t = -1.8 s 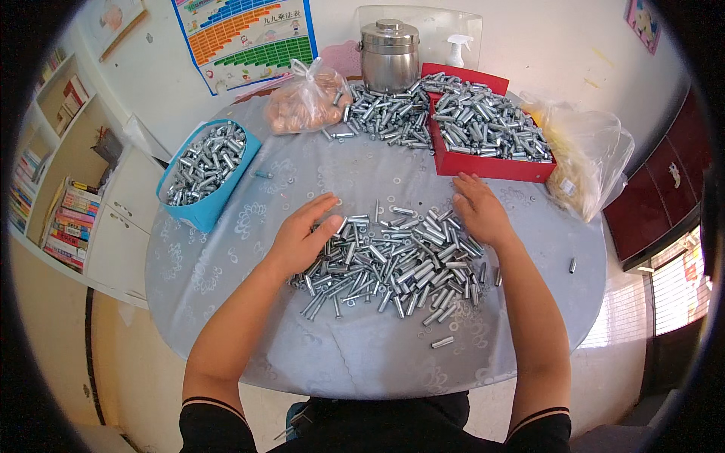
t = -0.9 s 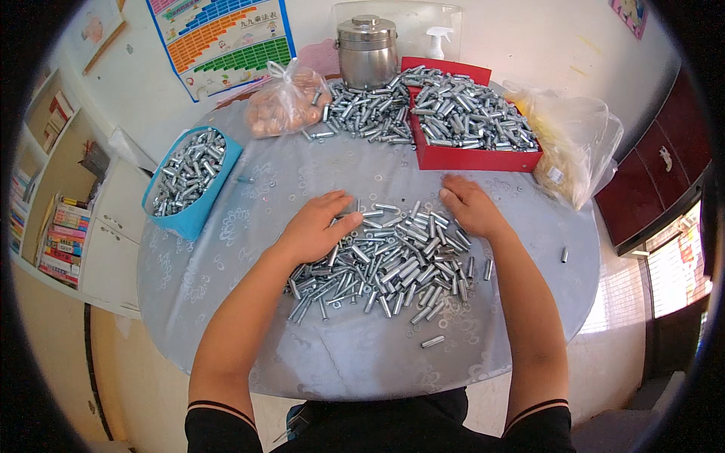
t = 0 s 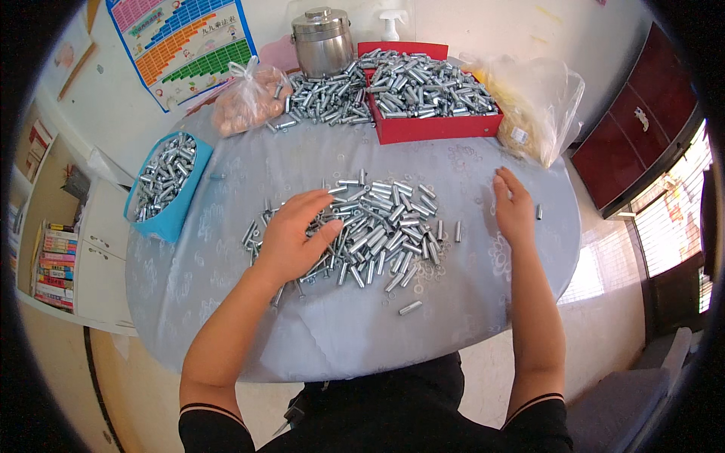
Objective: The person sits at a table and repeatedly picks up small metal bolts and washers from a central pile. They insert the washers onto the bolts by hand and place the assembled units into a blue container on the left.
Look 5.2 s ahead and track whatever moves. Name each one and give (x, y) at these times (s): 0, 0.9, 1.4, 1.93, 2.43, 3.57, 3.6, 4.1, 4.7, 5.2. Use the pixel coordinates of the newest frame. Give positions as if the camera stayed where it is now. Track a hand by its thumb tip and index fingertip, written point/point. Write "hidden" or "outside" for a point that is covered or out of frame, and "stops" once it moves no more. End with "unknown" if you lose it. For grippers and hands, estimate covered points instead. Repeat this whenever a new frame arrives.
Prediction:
silver metal bolt: hidden hidden hidden (327, 228) (325, 223) (355, 236) (355, 236) (356, 241) (349, 241) (352, 249)
silver metal sleeve: hidden hidden hidden hidden hidden hidden hidden (386, 225) (374, 232) (365, 245)
left hand: (336, 227)/(329, 200) (354, 274)/(348, 259) (339, 257)/(349, 236) (314, 225)/(322, 215) (324, 228)/(323, 210) (350, 244)/(355, 230) (350, 245)/(356, 230) (351, 247)/(357, 236) (348, 248)/(354, 228) (360, 256)/(361, 237)
right hand: (498, 180)/(499, 172) (425, 189)/(418, 184) (423, 197)/(419, 192) (426, 196)/(423, 190) (416, 227)/(411, 217) (405, 222)/(395, 207) (406, 221)/(394, 207) (396, 222)/(396, 212) (388, 239)/(385, 226) (383, 248)/(386, 239)

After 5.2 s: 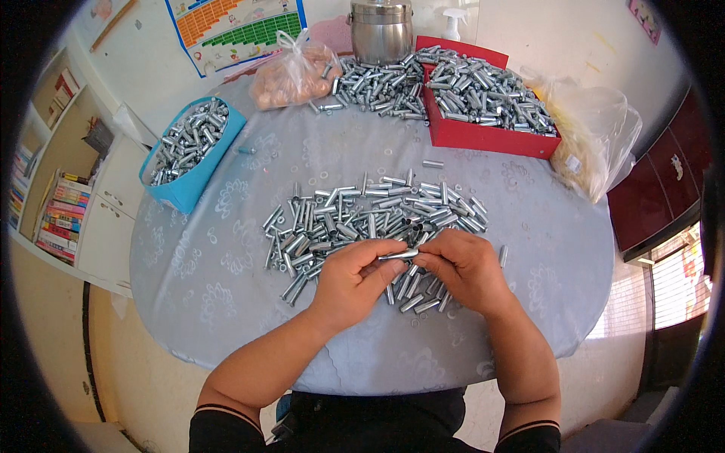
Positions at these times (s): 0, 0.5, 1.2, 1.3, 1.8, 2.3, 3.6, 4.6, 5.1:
silver metal bolt: (386, 257) (388, 254) (376, 245) (376, 248) (372, 252) (370, 252) (386, 257) stops
silver metal sleeve: (402, 255) (403, 253) (392, 244) (391, 249) (386, 252) (385, 250) (401, 254) stops
left hand: (394, 266)/(399, 245) (394, 261)/(399, 250) (384, 252)/(389, 237) (380, 257)/(387, 242) (377, 259)/(383, 246) (375, 258)/(380, 242) (387, 266)/(393, 248) stops
right hand: (422, 262)/(427, 251) (427, 255)/(433, 255) (461, 255)/(461, 245) (469, 266)/(466, 256) (457, 261)/(461, 252) (458, 260)/(460, 253) (427, 262)/(431, 256) (464, 253)/(464, 247) (451, 263)/(451, 258)

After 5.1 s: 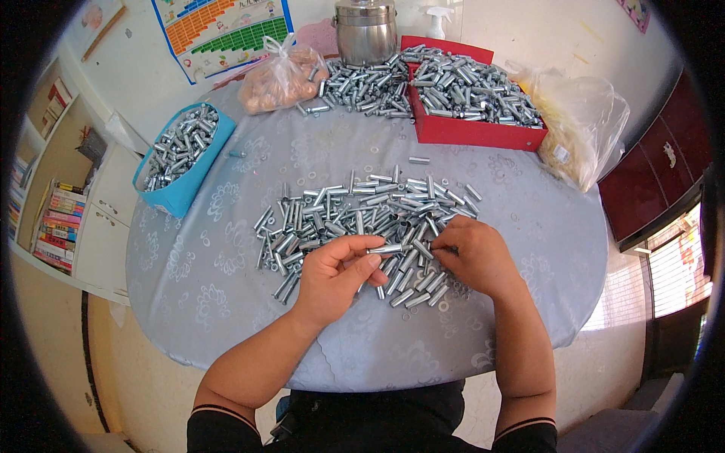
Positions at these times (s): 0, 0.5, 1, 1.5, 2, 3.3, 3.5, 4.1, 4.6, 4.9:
silver metal bolt: (373, 250) (372, 250) (370, 247) (378, 251) (352, 233) (311, 211) (312, 211) (321, 217) (348, 231) (351, 231)
silver metal sleeve: (386, 249) (385, 248) (385, 243) (393, 247) (362, 227) (321, 204) (322, 203) (332, 210) (359, 226) (362, 227)
left hand: (374, 260)/(381, 242) (374, 258)/(380, 241) (371, 255)/(378, 238) (381, 260)/(388, 239) (352, 239)/(359, 219) (313, 216)/(318, 199) (313, 217)/(319, 200) (323, 222)/(328, 205) (347, 238)/(353, 221) (350, 238)/(357, 221)
right hand: (440, 255)/(440, 249) (440, 252)/(441, 246) (421, 243)/(422, 238) (417, 247)/(416, 236) (458, 213)/(457, 206) (396, 255)/(393, 251) (408, 250)/(407, 245) (390, 263)/(385, 256) (401, 217)/(396, 212) (393, 223)/(388, 210)

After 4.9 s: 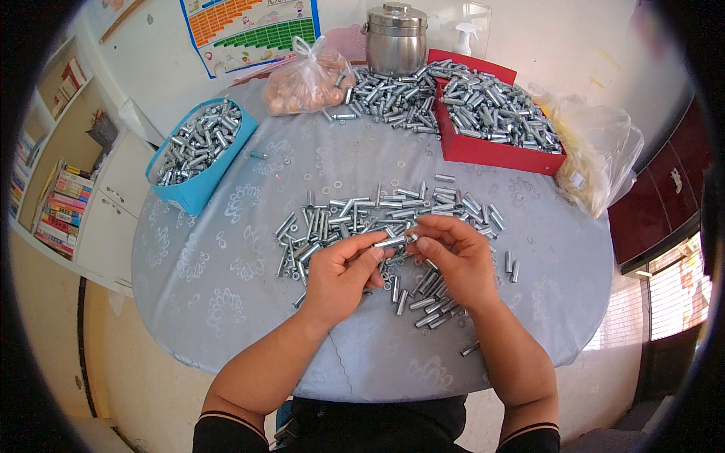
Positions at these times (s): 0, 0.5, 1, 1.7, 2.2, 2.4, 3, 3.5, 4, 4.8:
silver metal sleeve: (390, 242) (396, 250) (395, 250) (396, 250) (398, 250) (398, 253) (403, 247) hidden hidden hidden
small metal nut: (413, 238) (418, 248) (417, 247) (416, 248) (418, 247) (419, 254) (422, 245) hidden hidden hidden
right hand: (421, 241)/(417, 228) (420, 249)/(418, 249) (419, 255)/(417, 247) (420, 253)/(417, 244) (423, 247)/(420, 251) (418, 252)/(417, 248) (422, 246)/(421, 245) (507, 177)/(500, 144) (482, 197)/(470, 189) (483, 356)/(478, 342)

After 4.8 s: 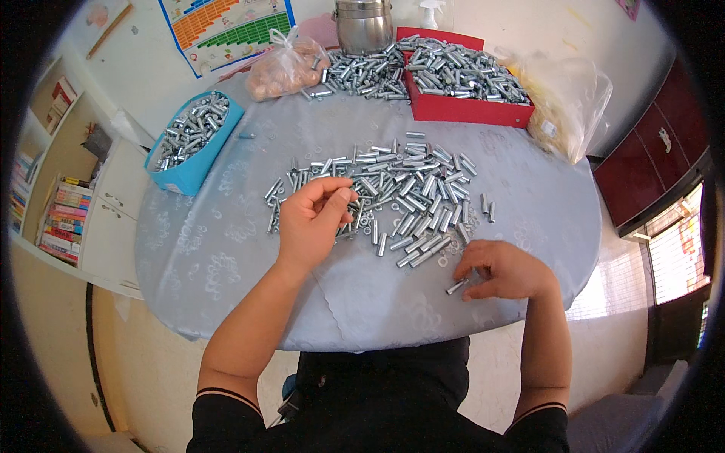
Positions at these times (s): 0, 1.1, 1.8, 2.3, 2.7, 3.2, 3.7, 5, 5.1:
silver metal sleeve: (457, 287) (410, 170) (388, 188) (372, 194) (355, 184) (360, 188) (365, 191) (372, 191) (373, 189)
silver metal bolt: hidden (363, 181) (368, 192) (359, 199) (344, 190) (349, 194) (354, 196) (362, 195) (363, 194)
left hand: (345, 191)/(349, 184) (349, 188)/(351, 180) (355, 200)/(358, 188) (359, 207)/(366, 184) (350, 193)/(355, 180) (353, 198)/(358, 185) (355, 200)/(361, 189) (358, 197)/(367, 189) (359, 197)/(368, 188)
right hand: (470, 295)/(463, 281) (411, 174)/(403, 158) (399, 198)/(388, 184) (391, 198)/(389, 188) (400, 207)/(401, 203) (406, 222)/(412, 218) (404, 223)/(404, 215) (390, 198)/(393, 187) (392, 199)/(392, 186)

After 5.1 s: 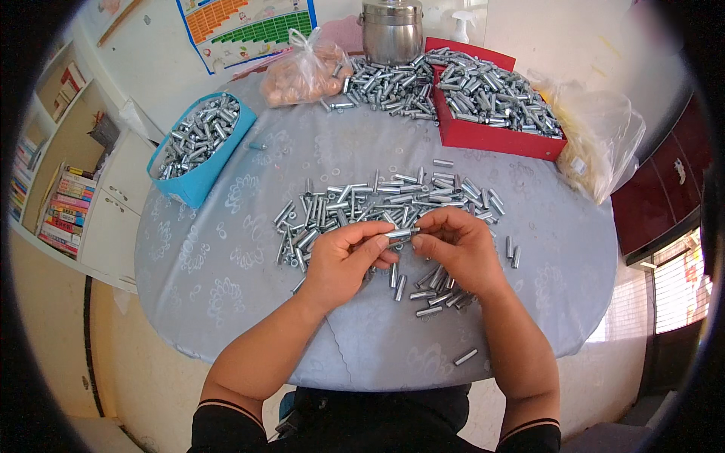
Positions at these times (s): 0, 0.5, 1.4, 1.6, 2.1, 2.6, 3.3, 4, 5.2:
silver metal sleeve: (399, 233) (389, 230) (382, 223) (382, 224) (384, 224) (386, 225) (399, 238) (394, 233) (394, 233)
silver metal bolt: (386, 236) (375, 231) (369, 226) (369, 226) (371, 226) (373, 227) (385, 239) (380, 235) (381, 234)
left hand: (383, 239)/(392, 229) (376, 236)/(383, 222) (369, 232)/(375, 216) (369, 231)/(375, 216) (371, 230)/(378, 217) (372, 232)/(379, 218) (383, 242)/(390, 231) (379, 239)/(388, 225) (379, 237)/(387, 224)
right hand: (417, 244)/(418, 229) (425, 241)/(429, 232) (437, 317)/(436, 316) (434, 315)/(434, 315) (435, 290)/(436, 289) (438, 311)/(432, 312) (427, 236)/(426, 235) (420, 243)/(421, 236) (420, 234)/(418, 224)

